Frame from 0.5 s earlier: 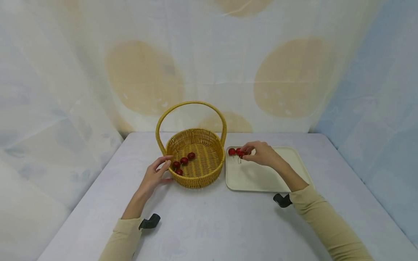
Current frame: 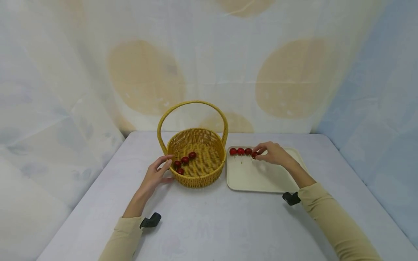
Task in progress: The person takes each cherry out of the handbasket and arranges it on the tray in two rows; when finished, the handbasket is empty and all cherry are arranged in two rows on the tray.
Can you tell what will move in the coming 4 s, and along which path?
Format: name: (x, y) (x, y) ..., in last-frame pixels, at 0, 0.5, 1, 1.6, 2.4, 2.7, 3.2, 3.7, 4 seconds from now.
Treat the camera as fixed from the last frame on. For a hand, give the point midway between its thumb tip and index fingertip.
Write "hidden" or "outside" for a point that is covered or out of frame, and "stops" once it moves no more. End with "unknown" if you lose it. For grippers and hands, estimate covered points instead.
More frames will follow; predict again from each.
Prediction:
right hand: (255, 155) (259, 153) (258, 152) (256, 151) (256, 146) (253, 144) (242, 146) (226, 150) (216, 153)

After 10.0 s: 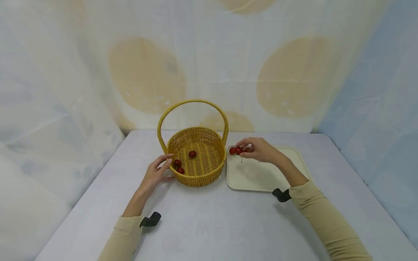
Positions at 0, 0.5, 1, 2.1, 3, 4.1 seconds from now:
dark red cherry: (238, 151) (238, 158) (235, 162) (233, 161) (233, 162) hidden
right hand: (239, 152) (239, 159) (236, 162) (235, 161) (227, 152) (198, 161)

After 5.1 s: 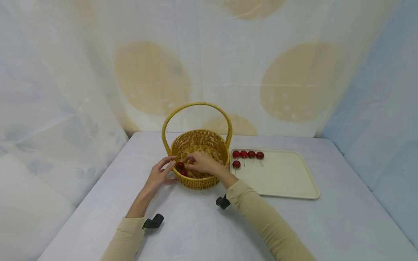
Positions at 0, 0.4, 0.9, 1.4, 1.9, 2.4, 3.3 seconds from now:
dark red cherry: (180, 166) (180, 166) (181, 165) (181, 165) (181, 165) (183, 164) (192, 161)

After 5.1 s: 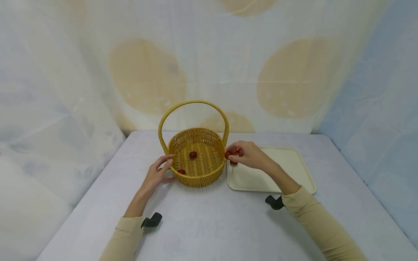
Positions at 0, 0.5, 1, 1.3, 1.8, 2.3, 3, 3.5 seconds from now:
dark red cherry: (229, 154) (241, 156) (243, 159) (242, 161) (242, 162) (241, 163) (241, 163) hidden
right hand: (229, 155) (240, 157) (242, 160) (242, 161) (241, 162) (241, 157) (228, 151) (212, 154)

